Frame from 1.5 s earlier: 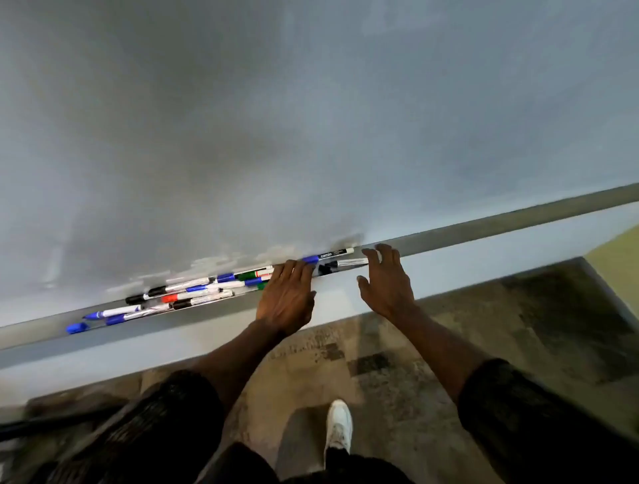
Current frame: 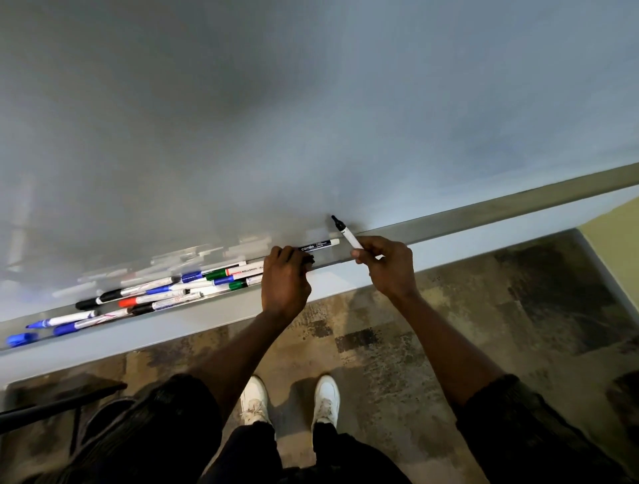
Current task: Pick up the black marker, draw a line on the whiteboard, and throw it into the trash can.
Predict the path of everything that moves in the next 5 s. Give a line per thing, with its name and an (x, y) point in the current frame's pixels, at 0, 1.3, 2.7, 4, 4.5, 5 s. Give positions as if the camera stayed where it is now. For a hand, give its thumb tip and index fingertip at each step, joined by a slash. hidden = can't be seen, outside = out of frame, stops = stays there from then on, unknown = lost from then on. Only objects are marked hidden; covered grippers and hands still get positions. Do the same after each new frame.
white marker with black tip: (348, 234) hidden outside outside outside (57, 431)
black marker cap: (308, 259) hidden hidden outside outside outside

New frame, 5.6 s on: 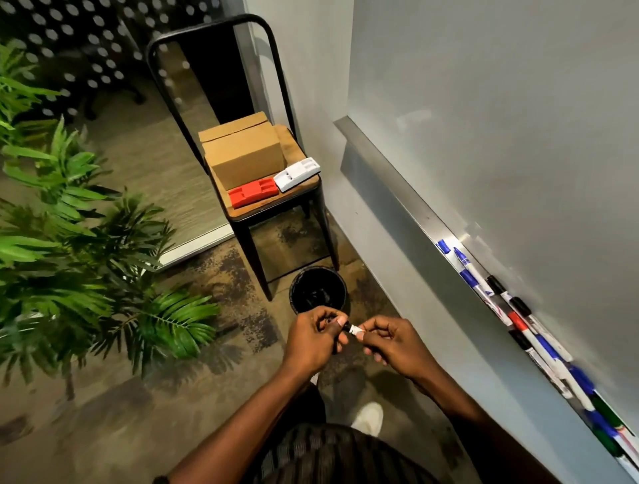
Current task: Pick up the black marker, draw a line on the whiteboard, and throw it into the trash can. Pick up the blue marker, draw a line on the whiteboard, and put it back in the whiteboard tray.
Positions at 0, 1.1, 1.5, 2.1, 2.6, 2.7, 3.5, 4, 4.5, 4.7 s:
white marker with black tip: (359, 332) (335, 305) (320, 301) stops
left hand: (336, 317)/(342, 319) (288, 313)/(281, 273) (298, 307)/(291, 264) (360, 314)/(371, 273) (429, 374)/(462, 340) (445, 393)/(484, 357) outside outside outside outside
right hand: (358, 335)/(357, 337) (314, 285)/(326, 279) (314, 292)/(336, 270) (377, 315)/(414, 305) (460, 405)/(517, 423) (475, 427)/(537, 449) outside outside outside outside

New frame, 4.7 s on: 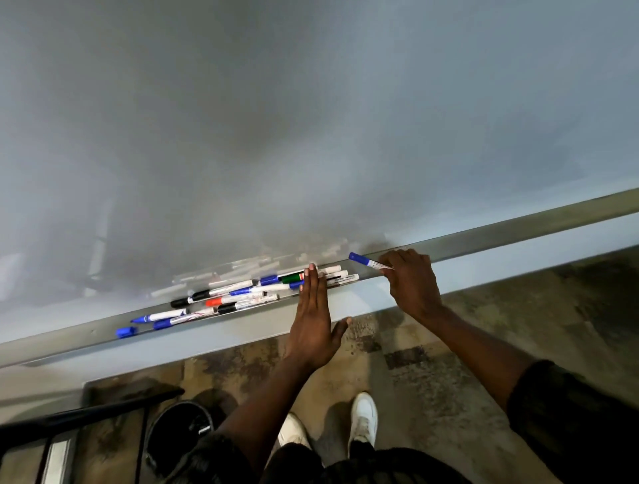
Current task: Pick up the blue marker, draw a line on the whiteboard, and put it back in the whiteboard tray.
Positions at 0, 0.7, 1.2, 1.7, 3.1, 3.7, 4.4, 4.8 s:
blue marker with black label: (373, 263) (314, 343) (244, 370) (190, 360) hidden outside (175, 226) (176, 284)
blue marker cap: (358, 258) (290, 321) (202, 323) (108, 324) hidden hidden outside (120, 244)
left hand: (350, 313)/(320, 271) (273, 315)/(302, 318) (136, 353)/(160, 355) (101, 319)/(132, 321) unknown
right hand: (387, 271)/(384, 264) (304, 327)/(295, 340) (247, 374)/(259, 378) (193, 358)/(188, 350) unknown

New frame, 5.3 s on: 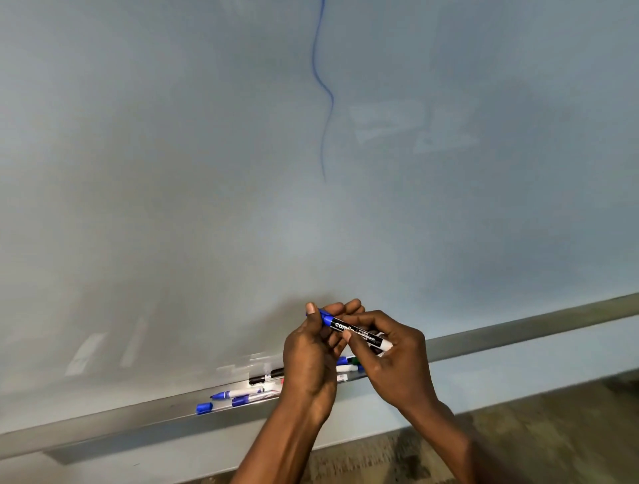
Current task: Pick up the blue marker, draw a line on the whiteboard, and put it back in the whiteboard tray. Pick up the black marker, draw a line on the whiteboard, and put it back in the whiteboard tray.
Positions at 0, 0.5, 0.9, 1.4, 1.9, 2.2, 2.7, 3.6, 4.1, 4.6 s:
blue marker with black label: (356, 332) (371, 340) (401, 366) (460, 365) (463, 351) (463, 350) (473, 346) stops
blue marker cap: (319, 315) (356, 326) (389, 350) (443, 359) (453, 353) stops
black-tipped white marker with green cap: (392, 366) (392, 366) (392, 366) (392, 366) (392, 366) (392, 366) (393, 367) (406, 360) (390, 370) (355, 429)
green marker cap: hidden hidden hidden hidden hidden hidden hidden (389, 362) (371, 359) (330, 413)
left hand: (316, 305)/(348, 312) (357, 318)/(386, 333) (396, 347)/(410, 362) (402, 408)/(374, 361) (398, 426)/(373, 366) (400, 425)/(372, 366) (399, 426)/(370, 366) (397, 427)/(372, 366) (410, 412)/(372, 369) (317, 407)/(337, 406)
right hand: (352, 332)/(349, 322) (381, 340)/(376, 342) (410, 372)/(407, 371) (464, 368)/(465, 361) (475, 350)/(466, 345) (476, 353)/(464, 343) (416, 369)/(415, 360) (433, 354)/(427, 352) (417, 384)/(412, 376) (375, 441)/(363, 439)

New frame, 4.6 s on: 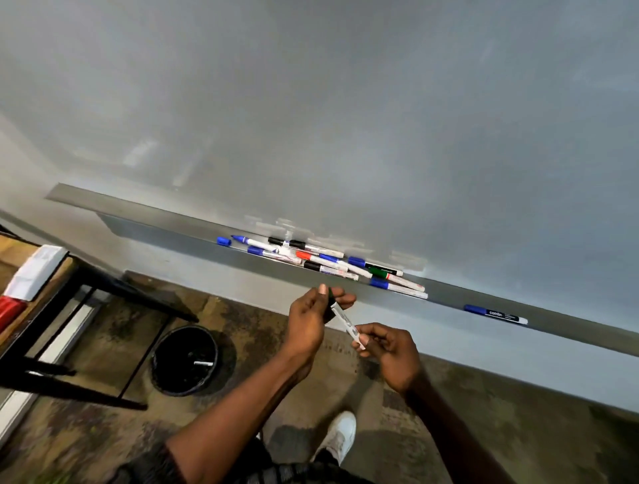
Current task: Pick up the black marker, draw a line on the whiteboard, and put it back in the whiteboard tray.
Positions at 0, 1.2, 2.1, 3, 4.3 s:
black-tipped white marker with green cap: (345, 321) (276, 289) (317, 261) outside (447, 100)
green marker cap: (329, 298) (265, 276) hidden outside outside
left hand: (321, 286)/(339, 296) (257, 266)/(269, 272) (244, 210)/(259, 224) outside outside
right hand: (359, 339)/(350, 332) (274, 290)/(276, 299) (320, 272)/(322, 265) outside (436, 89)/(437, 62)

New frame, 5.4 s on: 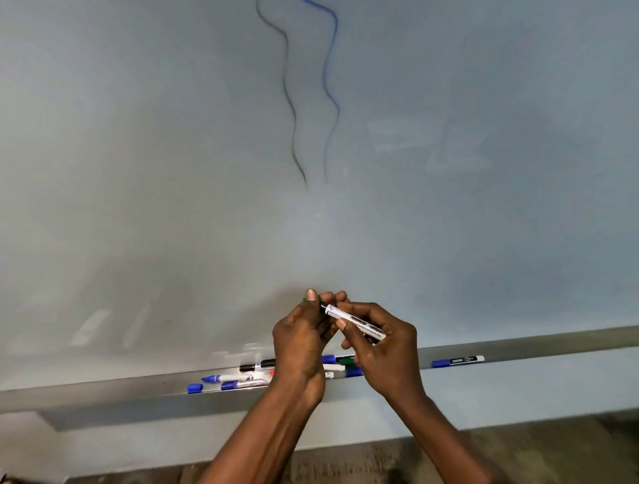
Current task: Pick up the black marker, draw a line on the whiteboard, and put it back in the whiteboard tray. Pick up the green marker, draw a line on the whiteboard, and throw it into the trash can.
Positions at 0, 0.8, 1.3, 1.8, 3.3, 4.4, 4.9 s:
black-tipped white marker with green cap: (353, 321) (414, 349) (423, 364) (447, 349) (451, 354) stops
green marker cap: hidden (399, 325) (412, 355) (435, 348) (434, 357) stops
green marker with red-printed white barrel: (349, 360) (349, 360) (349, 360) (349, 360) (371, 359) (337, 411) (294, 435)
left hand: (318, 294)/(338, 302) (406, 327)/(419, 340) (412, 360)/(401, 358) (382, 417)/(360, 364) (376, 428)/(358, 369) (309, 380)/(335, 392) (190, 385)/(218, 384)
right hand: (344, 323)/(342, 309) (418, 353)/(410, 354) (428, 366)/(429, 371) (454, 353)/(450, 346) (391, 369)/(387, 355) (334, 401)/(325, 414) (290, 437)/(292, 432)

